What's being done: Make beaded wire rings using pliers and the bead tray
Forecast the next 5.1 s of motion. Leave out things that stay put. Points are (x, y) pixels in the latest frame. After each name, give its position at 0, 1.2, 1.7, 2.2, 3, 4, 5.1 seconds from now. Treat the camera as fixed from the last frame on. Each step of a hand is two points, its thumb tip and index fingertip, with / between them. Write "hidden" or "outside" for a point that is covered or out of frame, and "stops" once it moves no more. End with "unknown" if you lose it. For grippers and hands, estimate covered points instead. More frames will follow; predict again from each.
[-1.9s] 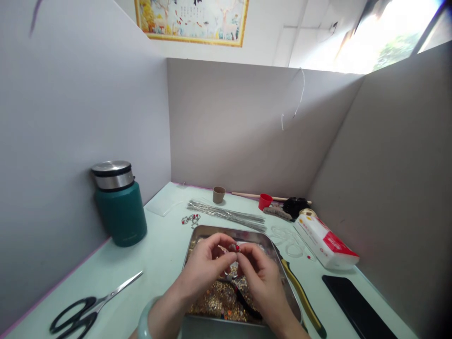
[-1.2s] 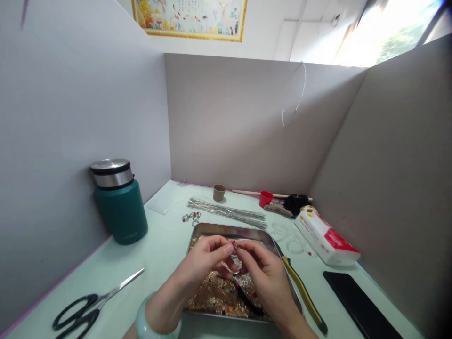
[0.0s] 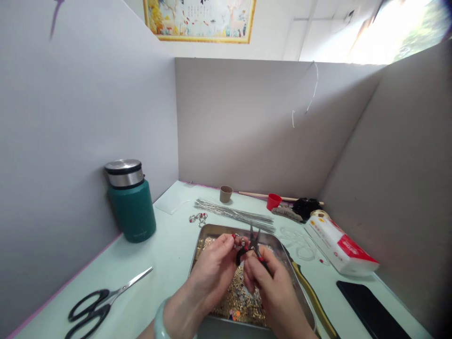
small black-handled pliers: (254, 250) (241, 255) (243, 252) (244, 252) (243, 251) (242, 254) (242, 255)
right hand: (249, 253)/(250, 266) (243, 261)/(235, 280) (244, 258)/(238, 274) (244, 259)/(243, 275) (243, 258)/(247, 274) (244, 258)/(241, 278) (242, 260)/(243, 281)

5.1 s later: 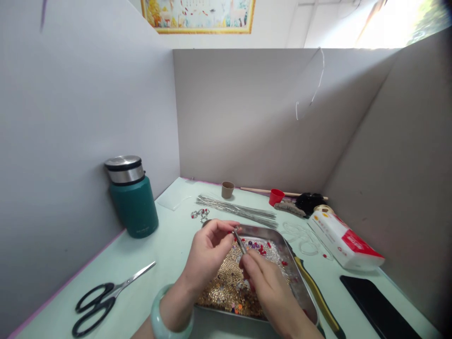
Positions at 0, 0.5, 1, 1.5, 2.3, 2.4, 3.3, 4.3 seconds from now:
left hand: (236, 234)/(235, 233) (232, 237)/(232, 235) (232, 239)/(233, 237) (232, 231)/(230, 231) (231, 226)/(233, 228) (231, 227)/(233, 229) (238, 232)/(237, 231) (233, 232)/(235, 224)
right hand: (244, 255)/(244, 275) (243, 255)/(245, 275) (245, 256)/(248, 277) (244, 253)/(242, 271) (244, 253)/(235, 272) (244, 252)/(234, 273) (245, 253)/(242, 277) (246, 254)/(244, 256)

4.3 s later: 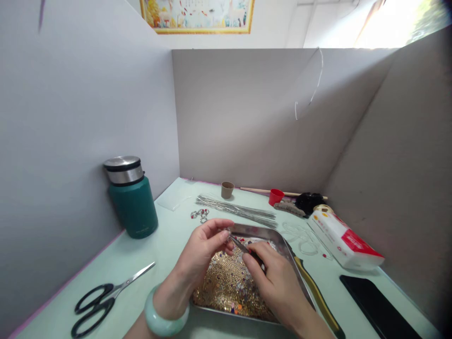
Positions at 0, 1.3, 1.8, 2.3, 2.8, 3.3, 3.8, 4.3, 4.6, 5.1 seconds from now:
wire ring with red bead: (230, 234) (231, 224) (233, 227) (233, 227) (234, 228) (234, 226) (238, 232) (239, 231) (237, 228) (236, 228)
left hand: (231, 232)/(234, 224) (228, 231)/(231, 233) (231, 230)/(233, 232) (231, 231)/(233, 232) (233, 231)/(233, 229) (231, 230)/(234, 230) (238, 235)/(237, 234) (238, 236)/(238, 234) (233, 234)/(238, 234) (233, 232)/(235, 230)
right hand: (245, 254)/(243, 256) (244, 250)/(243, 272) (243, 251)/(244, 273) (245, 252)/(244, 274) (243, 250)/(239, 276) (243, 253)/(240, 274) (245, 252)/(241, 265) (244, 251)/(242, 268) (245, 251)/(243, 271) (244, 252)/(240, 273)

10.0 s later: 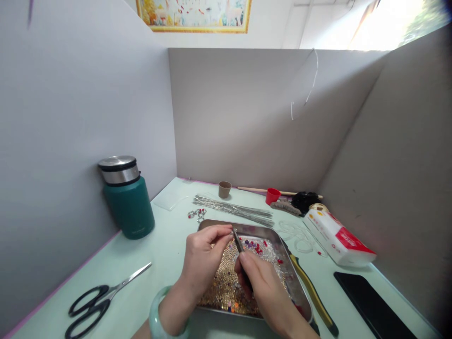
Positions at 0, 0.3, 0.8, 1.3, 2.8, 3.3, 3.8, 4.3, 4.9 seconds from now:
left hand: (229, 235)/(234, 233) (232, 234)/(235, 231) (236, 236)/(236, 234) (231, 234)/(235, 235) (234, 235)/(237, 229) (231, 233)/(235, 228) (230, 235)/(230, 216) (230, 232)/(233, 230) (227, 232)/(231, 229)
right hand: (241, 252)/(240, 277) (241, 249)/(238, 276) (248, 245)/(235, 275) (241, 251)/(234, 272) (243, 246)/(233, 269) (241, 252)/(230, 267) (240, 250)/(231, 268) (243, 247)/(230, 271) (240, 252)/(231, 270)

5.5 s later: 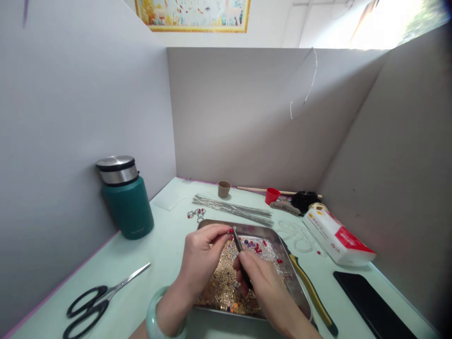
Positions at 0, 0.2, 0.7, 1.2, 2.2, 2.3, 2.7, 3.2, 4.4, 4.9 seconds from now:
left hand: (227, 233)/(235, 231) (226, 234)/(235, 230) (228, 234)/(233, 227) (224, 234)/(233, 230) (230, 233)/(232, 231) (230, 234)/(232, 232) (229, 234)/(235, 232) (229, 232)/(233, 230) (228, 234)/(234, 235) (224, 223)/(229, 223)
right hand: (241, 252)/(237, 276) (241, 252)/(240, 277) (241, 252)/(238, 278) (240, 253)/(234, 275) (238, 252)/(230, 272) (239, 251)/(231, 272) (239, 253)/(236, 277) (241, 248)/(236, 274) (239, 252)/(241, 267) (240, 253)/(243, 267)

